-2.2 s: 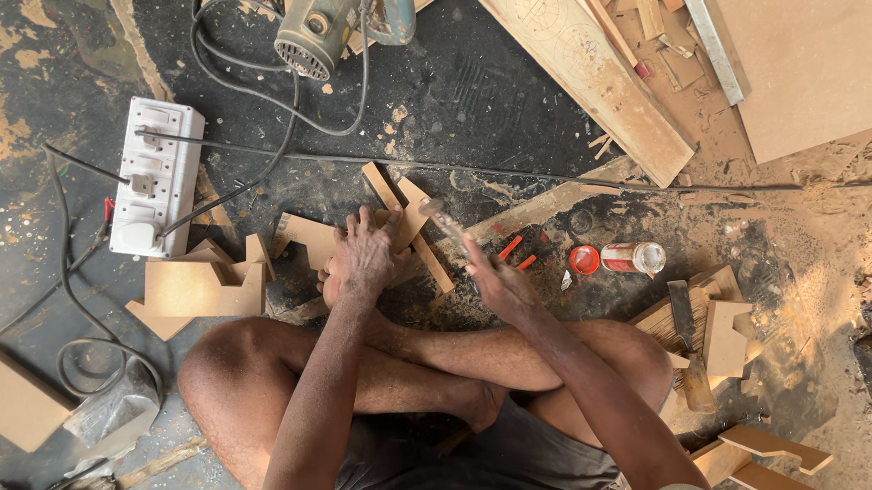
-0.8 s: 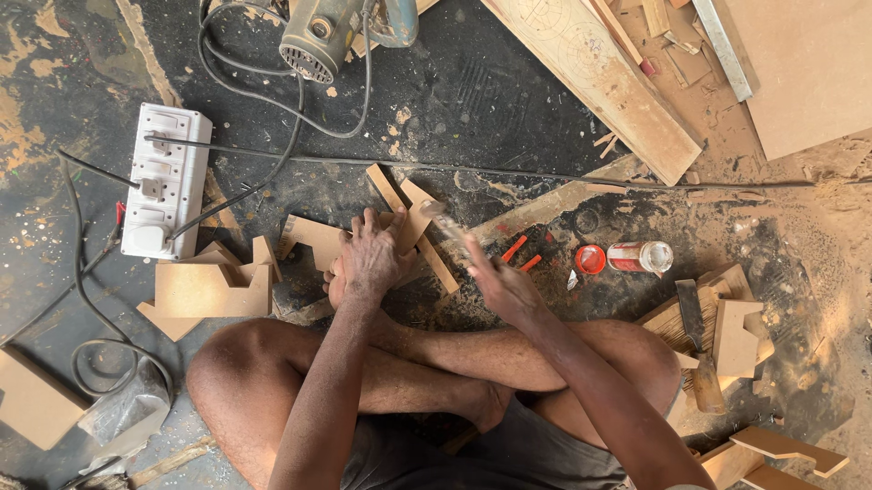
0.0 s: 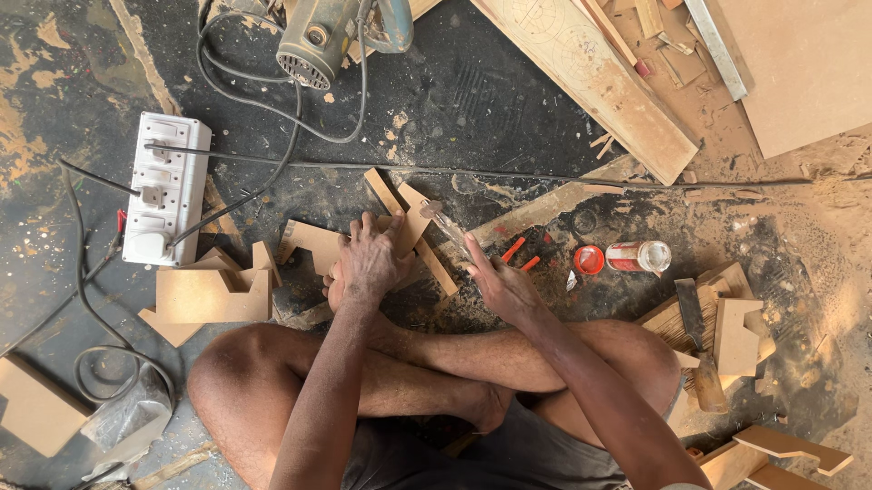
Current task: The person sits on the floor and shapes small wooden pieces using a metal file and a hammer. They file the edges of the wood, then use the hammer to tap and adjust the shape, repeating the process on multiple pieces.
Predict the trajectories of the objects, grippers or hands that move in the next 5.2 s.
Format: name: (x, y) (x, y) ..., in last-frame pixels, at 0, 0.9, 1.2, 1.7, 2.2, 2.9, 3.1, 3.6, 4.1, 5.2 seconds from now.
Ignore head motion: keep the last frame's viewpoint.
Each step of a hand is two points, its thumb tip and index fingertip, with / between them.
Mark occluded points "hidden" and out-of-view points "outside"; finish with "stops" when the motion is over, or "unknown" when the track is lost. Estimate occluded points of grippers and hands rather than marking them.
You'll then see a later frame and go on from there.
small hammer: (454, 233) (485, 221) (475, 239) stops
notched wooden piece: (407, 223) (406, 222) (405, 230) (411, 233) (412, 226) (423, 275) (431, 301) (445, 323) (449, 326) (427, 297)
orange-handled pliers: (525, 250) (525, 250) (525, 250) (525, 250) (523, 250) (566, 309) (585, 344) (547, 422) (563, 452) (578, 313)
left hand: (410, 260)/(399, 213) (410, 250)/(397, 211) (383, 235)/(419, 232) (384, 233)/(429, 233) (397, 237)/(429, 227) (420, 303)/(424, 262) (419, 314)/(430, 277) (440, 342)/(455, 308) (452, 349)/(458, 312) (439, 324)/(431, 293)
right hand: (474, 273)/(475, 237) (490, 253)/(487, 239) (480, 249)/(477, 263) (470, 264)/(480, 261) (492, 273)/(533, 238) (591, 279)/(559, 274) (631, 318)/(589, 310) (593, 417)/(544, 363) (632, 440)/(585, 375) (658, 284)/(604, 272)

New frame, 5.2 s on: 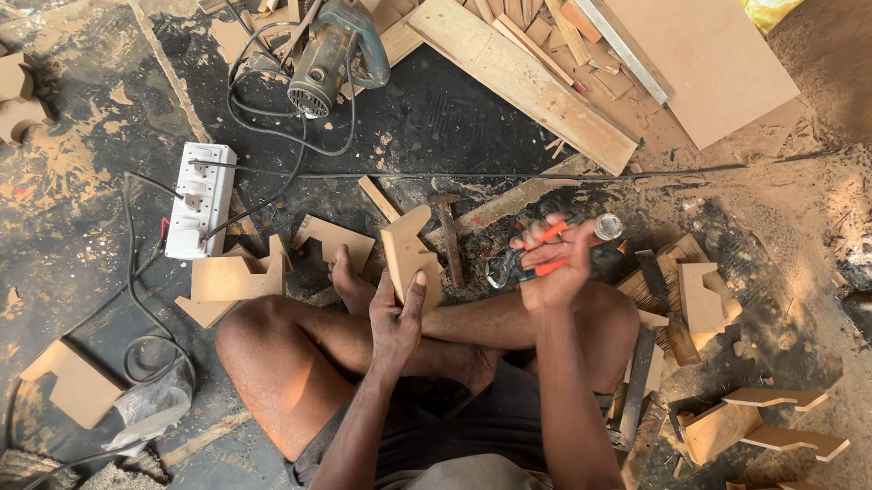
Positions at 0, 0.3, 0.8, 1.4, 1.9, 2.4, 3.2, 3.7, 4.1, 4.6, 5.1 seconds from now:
notched wooden piece: (411, 260) (427, 254) (425, 252) (417, 257) (409, 255) (410, 256) (407, 258) (407, 257) (409, 235) (409, 236) (401, 230)
orange-handled pliers: (534, 257) (516, 242) (479, 231) stops
left hand: (423, 280)/(415, 259) (413, 274)/(415, 237) (406, 271)/(418, 237) (392, 260)/(401, 243) (382, 261)/(390, 250) (381, 266)/(388, 253) (381, 265)/(386, 255) (380, 265)/(388, 251) (380, 252)/(397, 223) (398, 258)/(406, 225) (398, 261)/(400, 221)
right hand: (595, 226)/(552, 224) (518, 218)/(504, 228) (447, 252)/(444, 239) (449, 249)/(442, 254) (450, 272)/(463, 257) (482, 281)/(467, 247) (483, 280)/(457, 251) (476, 280)/(457, 246) (472, 265)/(469, 224) (466, 258)/(468, 221) (462, 253)/(461, 222)

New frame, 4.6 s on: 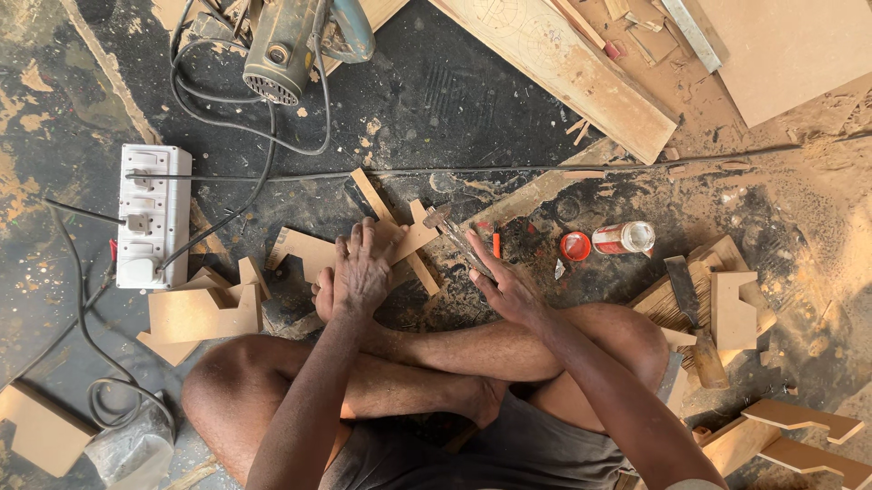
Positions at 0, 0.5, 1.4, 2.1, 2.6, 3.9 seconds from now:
small hammer: (461, 242) (447, 232) (443, 232) (446, 232) (446, 231) (434, 234)
notched wooden piece: (405, 238) (396, 230) (399, 228) (397, 228) (396, 227) (392, 222)
right hand: (471, 271)/(473, 228) (466, 262)/(464, 224) (469, 261)/(463, 227) (472, 262)/(466, 228) (470, 260)/(462, 234) (464, 262)/(454, 228)

